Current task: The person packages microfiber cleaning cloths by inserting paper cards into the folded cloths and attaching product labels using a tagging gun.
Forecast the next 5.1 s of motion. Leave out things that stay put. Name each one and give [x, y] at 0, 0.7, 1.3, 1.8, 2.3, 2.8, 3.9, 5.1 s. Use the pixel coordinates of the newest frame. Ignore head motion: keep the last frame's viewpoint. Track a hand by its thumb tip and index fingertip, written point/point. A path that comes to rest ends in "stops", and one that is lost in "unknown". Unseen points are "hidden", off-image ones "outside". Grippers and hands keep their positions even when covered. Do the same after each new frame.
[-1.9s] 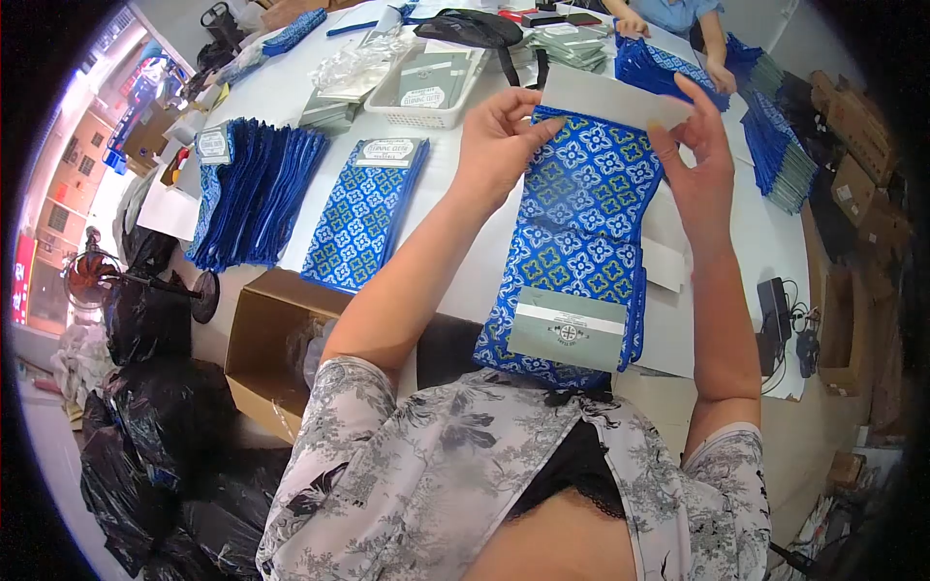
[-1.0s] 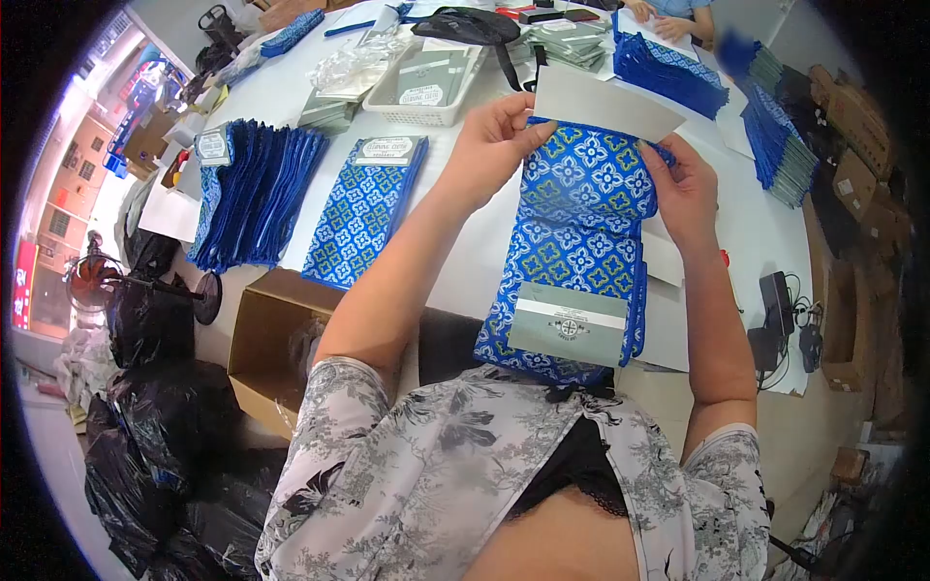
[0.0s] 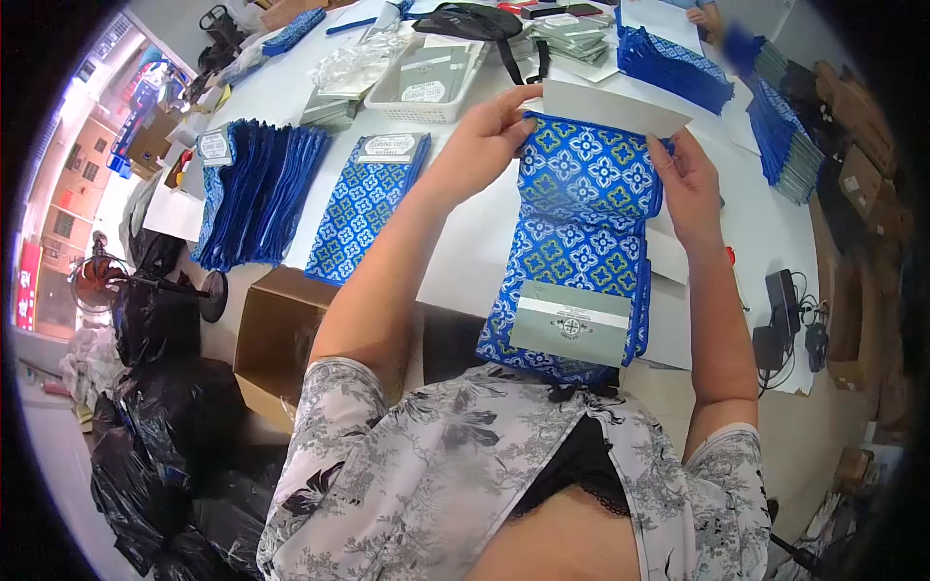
blue patterned microfiber cloth: [587, 186] [588, 193] [585, 217] [585, 214] [584, 212] [588, 187] [596, 210] [583, 209]
gray-green paper label card: [613, 109] [606, 115] [596, 164] [598, 161] [600, 158] [607, 116] [618, 156] [571, 150]
red tagging gun: [729, 254] [729, 254] [729, 254] [729, 254] [729, 254] [729, 254] hidden [774, 248]
left hand: [534, 124]/[544, 93] [564, 142]/[572, 120] [536, 153]/[547, 150] [539, 152]/[547, 146] [540, 144]/[560, 137] [562, 127]/[565, 108] [553, 140]/[558, 111] [540, 192]/[538, 169]
right hand: [651, 146]/[651, 118] [646, 149]/[643, 124] [654, 167]/[639, 150] [663, 157]/[654, 126] [657, 147]/[635, 129] [658, 160]/[666, 136] [664, 164]/[660, 148] [759, 247]/[758, 239]

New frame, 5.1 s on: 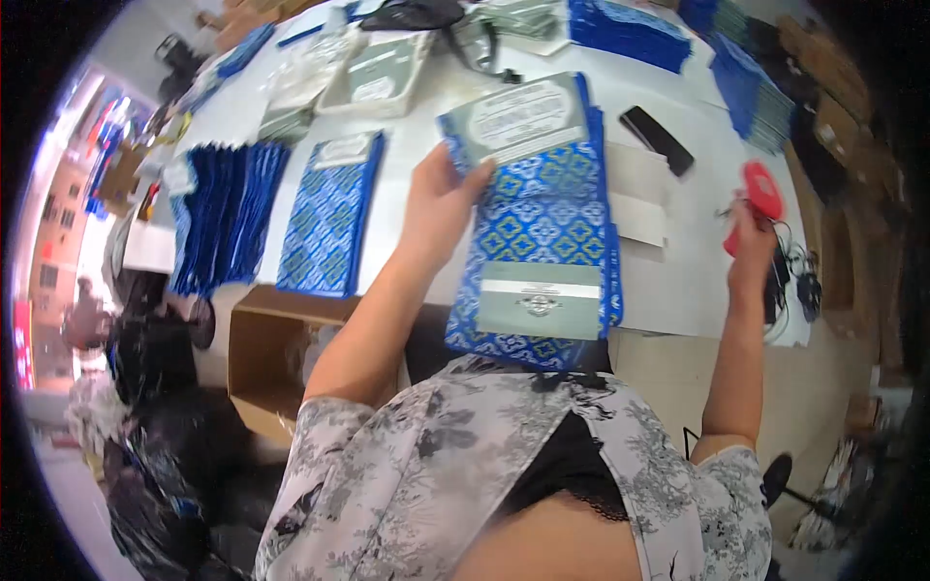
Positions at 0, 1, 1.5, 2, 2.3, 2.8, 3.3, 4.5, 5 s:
blue patterned microfiber cloth: [541, 182] [507, 207] [572, 177] [514, 213] [522, 179] [538, 202] [536, 238] [536, 245] [533, 246]
gray-green paper label card: [519, 121] [527, 125] [558, 136] [553, 134] [509, 116] [545, 141] [543, 189] [528, 206] [526, 205]
red tagging gun: [757, 200] [558, 204] [566, 210] [567, 214] [611, 237] [673, 121] [642, 144] [632, 238] [627, 237]
left hand: [491, 170]/[487, 146] [498, 169]/[498, 140] [499, 193]/[499, 166] [507, 195]/[494, 178] [481, 166]/[477, 131] [498, 176]/[501, 136] [564, 194]/[565, 146] [552, 212]/[563, 189] [550, 211]/[561, 186]
right hand: [741, 201]/[739, 193] [529, 232]/[535, 208] [534, 231]/[542, 210] [533, 224]/[547, 201] [573, 243]/[584, 216] [616, 132]/[631, 113] [588, 165]/[600, 135] [609, 255]/[612, 238] [605, 259]/[614, 245]

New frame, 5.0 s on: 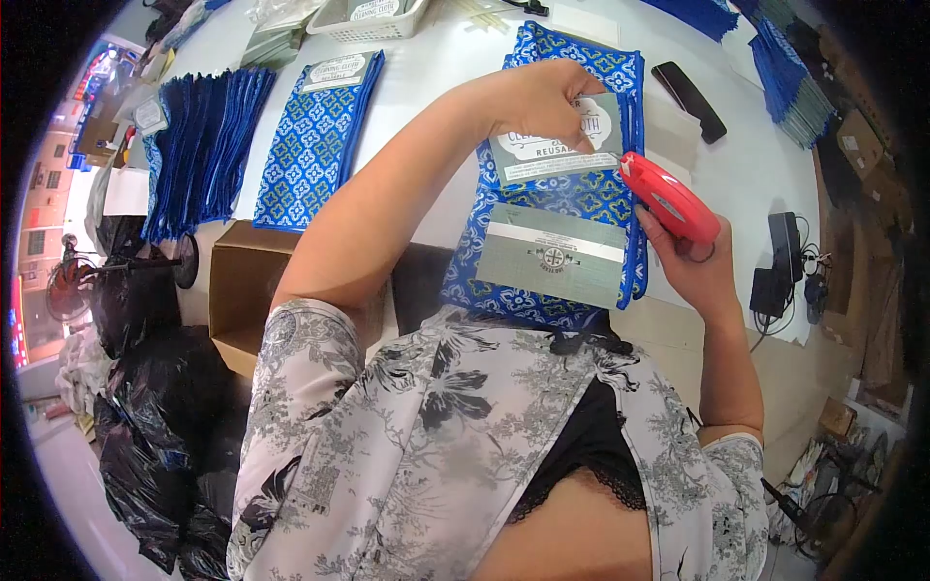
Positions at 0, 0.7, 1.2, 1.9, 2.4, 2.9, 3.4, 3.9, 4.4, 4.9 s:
blue patterned microfiber cloth: [561, 193] [563, 198] [576, 200] [581, 203] [576, 179] [581, 182] [571, 252] [552, 190] [576, 179] [576, 179]
gray-green paper label card: [558, 145] [578, 153] [591, 159] [615, 131] [581, 246] [586, 256] [581, 278] [560, 255] stops
red tagging gun: [670, 202] [666, 203] [661, 206] [730, 206] [735, 194] [712, 207] [740, 218] stops
blue patterned microfiber cloth: [581, 55] [581, 55] [581, 55] [581, 55] [581, 55] [581, 55] [581, 55] [584, 97] [578, 102] [577, 97]
left hand: [586, 156]/[600, 130] [583, 152]/[597, 100] [610, 151]/[610, 102] [586, 141]/[600, 105] [564, 328]/[616, 282] [549, 296]/[608, 267] [586, 298]/[608, 265] [556, 121]/[537, 93] [558, 87]/[517, 80] [554, 52]/[529, 45]
right hand: [641, 222]/[650, 207] [641, 213]/[647, 203] [638, 205]/[645, 197] [702, 194]/[723, 179] [737, 215]/[748, 208] [727, 215]/[726, 188] [605, 248]/[585, 205] [603, 248]/[585, 202] [644, 231]/[626, 187] [663, 200]/[666, 171]

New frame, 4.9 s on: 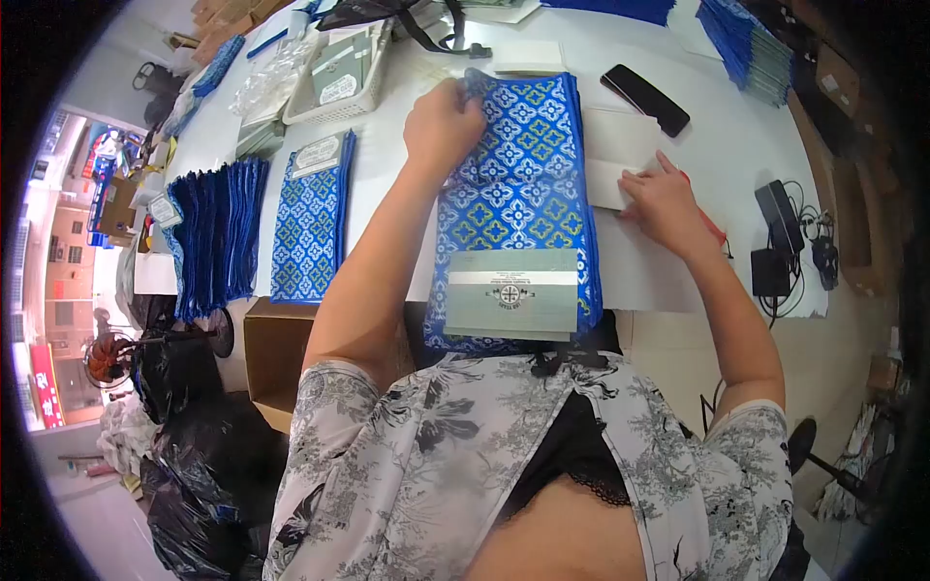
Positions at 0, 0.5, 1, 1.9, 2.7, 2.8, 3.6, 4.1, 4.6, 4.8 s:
blue patterned microfiber cloth: [523, 134] [517, 132] [478, 150] [524, 134] [514, 131] [509, 131] [515, 134] [518, 178] [516, 168] [516, 166]
gray-green paper label card: [620, 160] [645, 100] [533, 124] [541, 36] [524, 50] [517, 48] [528, 45] [523, 117] [516, 108] [520, 104]
left hand: [481, 101]/[461, 100] [480, 92]/[485, 94] [494, 109]/[493, 105] [484, 118]/[474, 95] [451, 83]/[441, 75] [448, 87]/[435, 81] [460, 92]/[452, 65] [451, 116]/[468, 110] [447, 101]/[458, 71] [439, 107]/[457, 91]
right hand: [628, 211]/[625, 181] [680, 125]/[670, 108] [551, 160]/[540, 134] [622, 16]/outside [564, 83]/[564, 65] [563, 85]/[561, 63] [572, 89]/[565, 64] [578, 111]/[557, 95] [572, 109]/[561, 89] [572, 105]/[564, 87]

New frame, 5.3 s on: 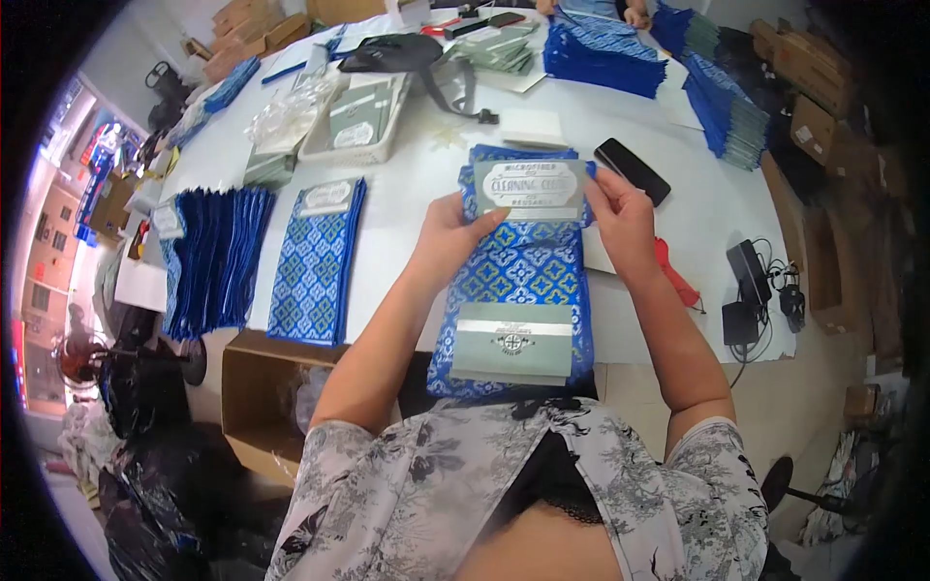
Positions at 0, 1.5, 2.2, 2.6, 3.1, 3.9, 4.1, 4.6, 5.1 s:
red tagging gun: [674, 275] [678, 214] [608, 211] [635, 203] [625, 257] [604, 272] stops
blue patterned microfiber cloth: [523, 237] [515, 228] [516, 223] [519, 226] [521, 224] [506, 224] [515, 215] [520, 210] [524, 208]
gray-green paper label card: [530, 190] [511, 177] [515, 172] [512, 172] [522, 174] [528, 175] [534, 156] [536, 137] [530, 144]
left hand: [504, 216]/[505, 206] [489, 212]/[487, 190] [491, 209]/[491, 184] [486, 212]/[485, 188] [492, 210]/[494, 186] [473, 166]/[495, 172] [475, 167]/[493, 169] [493, 179]/[459, 142] [483, 193]/[464, 174]
right hand: [585, 188]/[578, 172] [656, 241]/[641, 214] [580, 229]/[587, 200] [640, 222]/[645, 202] [635, 284]/[640, 250] [558, 205]/[549, 145] [565, 182]/[563, 155] [568, 164]/[568, 152] [583, 172]/[567, 151]

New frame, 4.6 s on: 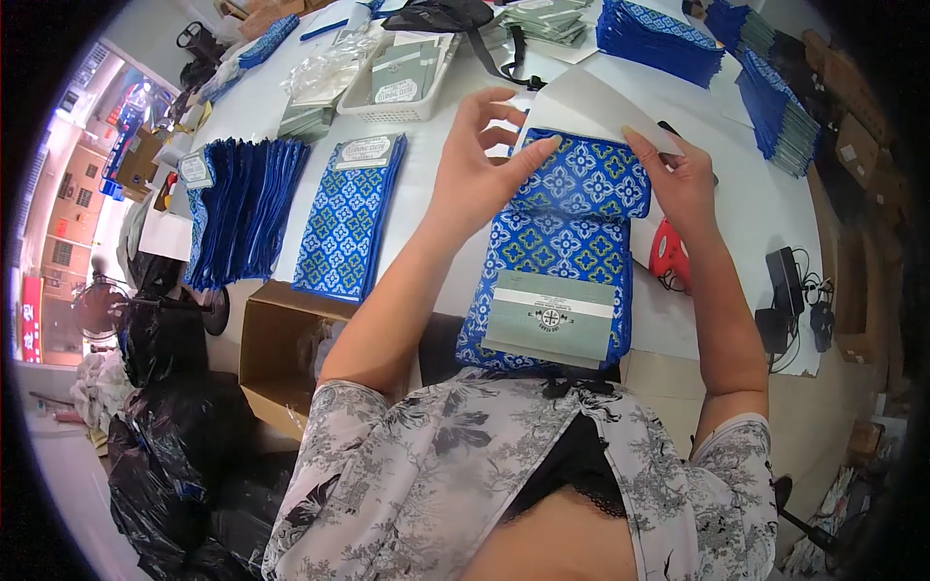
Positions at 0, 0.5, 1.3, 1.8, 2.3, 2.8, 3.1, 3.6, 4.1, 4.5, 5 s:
blue patterned microfiber cloth: [578, 182] [584, 180] [580, 174] [573, 172] [571, 177] [565, 179] [567, 176] [573, 176] [569, 186] [569, 208] [563, 217]
gray-green paper label card: [599, 107] [596, 112] [608, 125] [595, 120] [588, 105] [589, 107] [575, 115] [581, 115] [578, 134] [576, 160] [586, 168]
left hand: [556, 143]/[519, 100] [541, 158]/[521, 135] [533, 137]/[514, 131] [531, 135]/[521, 128] [542, 122]/[532, 105] [531, 135]/[532, 121] [518, 132]/[520, 115] [524, 136]/[524, 115] [510, 152]/[524, 122] [513, 159]/[531, 142] [534, 153]/[558, 114]
right hand: [631, 140]/[631, 128] [650, 151]/[634, 125] [650, 147]/[629, 121] [634, 141]/[620, 123] [621, 138]/[619, 121] [613, 139]/[614, 116] [642, 130]/[632, 102] [632, 138]/[634, 131] [633, 139]/[638, 104] [641, 150]/[632, 142] [643, 147]/[642, 118]

